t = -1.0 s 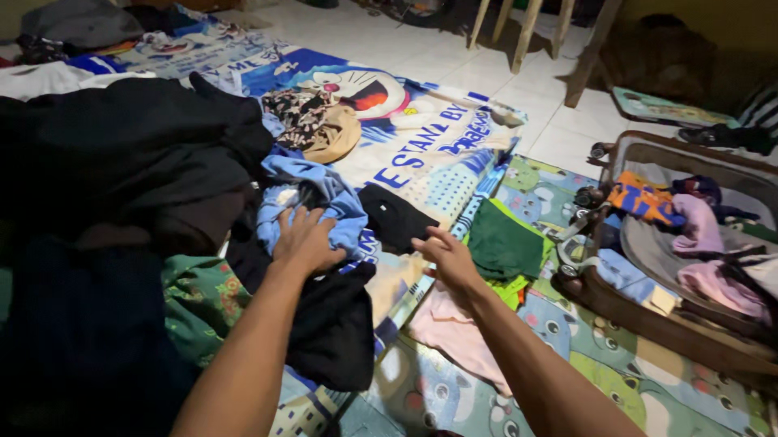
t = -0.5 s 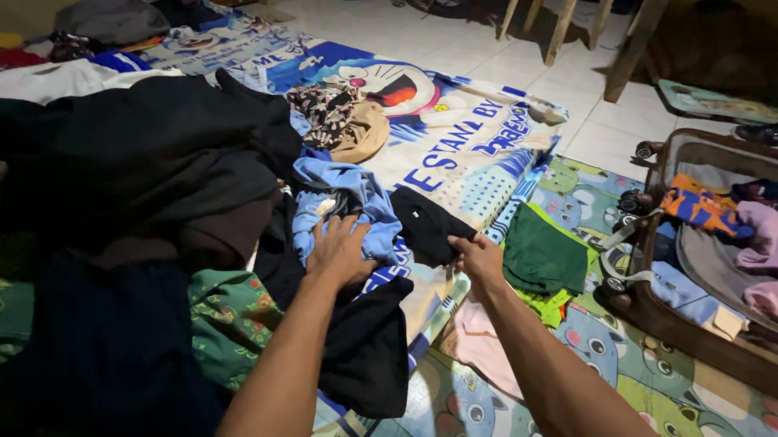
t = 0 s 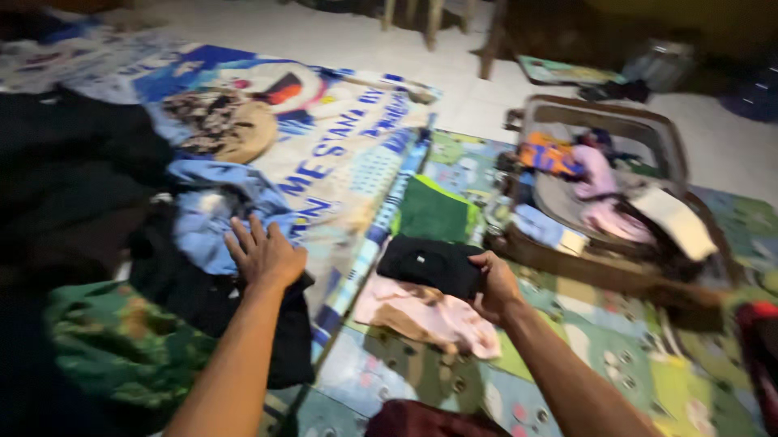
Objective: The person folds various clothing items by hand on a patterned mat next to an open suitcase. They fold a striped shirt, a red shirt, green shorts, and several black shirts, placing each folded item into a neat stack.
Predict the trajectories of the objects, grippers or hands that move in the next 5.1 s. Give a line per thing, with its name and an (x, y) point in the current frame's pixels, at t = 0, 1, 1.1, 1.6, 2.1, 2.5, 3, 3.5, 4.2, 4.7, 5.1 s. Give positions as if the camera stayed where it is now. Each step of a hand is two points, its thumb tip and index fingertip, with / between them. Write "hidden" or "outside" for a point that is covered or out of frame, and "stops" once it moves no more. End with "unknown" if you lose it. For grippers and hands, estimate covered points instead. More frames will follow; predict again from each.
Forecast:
black garment with white logo: (429, 266) (551, 389) (549, 388) (538, 381) (551, 370) (540, 372) (532, 359) (556, 364) (580, 362) stops
left hand: (307, 247)/(274, 218) (552, 359)/(546, 384) (545, 350)/(551, 382) (540, 377)/(520, 375) (532, 373)/(517, 362) (502, 360)/(482, 341) (498, 353)/(478, 335) (499, 352)/(479, 333) stops
right hand: (473, 257)/(453, 255) (591, 379)/(571, 361) (579, 388)/(569, 363) (562, 386)/(562, 355) (583, 385)/(579, 354) (603, 383)/(606, 361) (554, 374)/(571, 344) (665, 375)/(674, 365) (703, 374)/(717, 367) (643, 352)/(661, 340) (665, 344)/(672, 344)

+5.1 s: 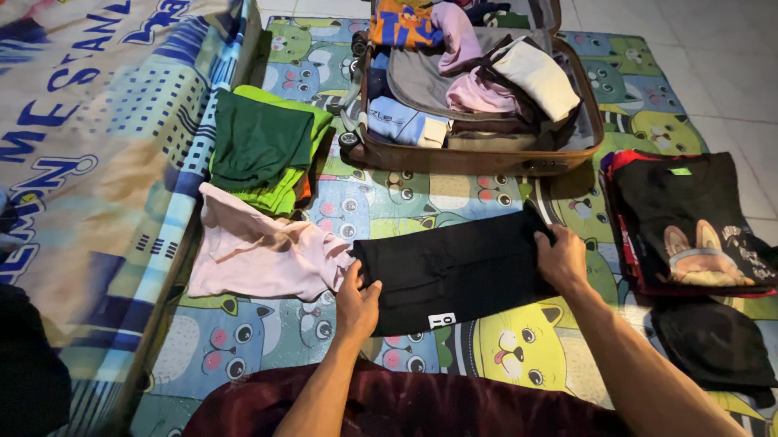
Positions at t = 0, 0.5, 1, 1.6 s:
black garment with white logo: (455, 269) (432, 276) (416, 276) (485, 319)
left hand: (379, 284)/(357, 261) (373, 278)/(359, 262) (377, 275)/(358, 254) (434, 288)/(454, 293)
right hand: (538, 233)/(546, 230) (384, 272)/(398, 255) (387, 351)/(388, 276) (511, 261)/(491, 275)

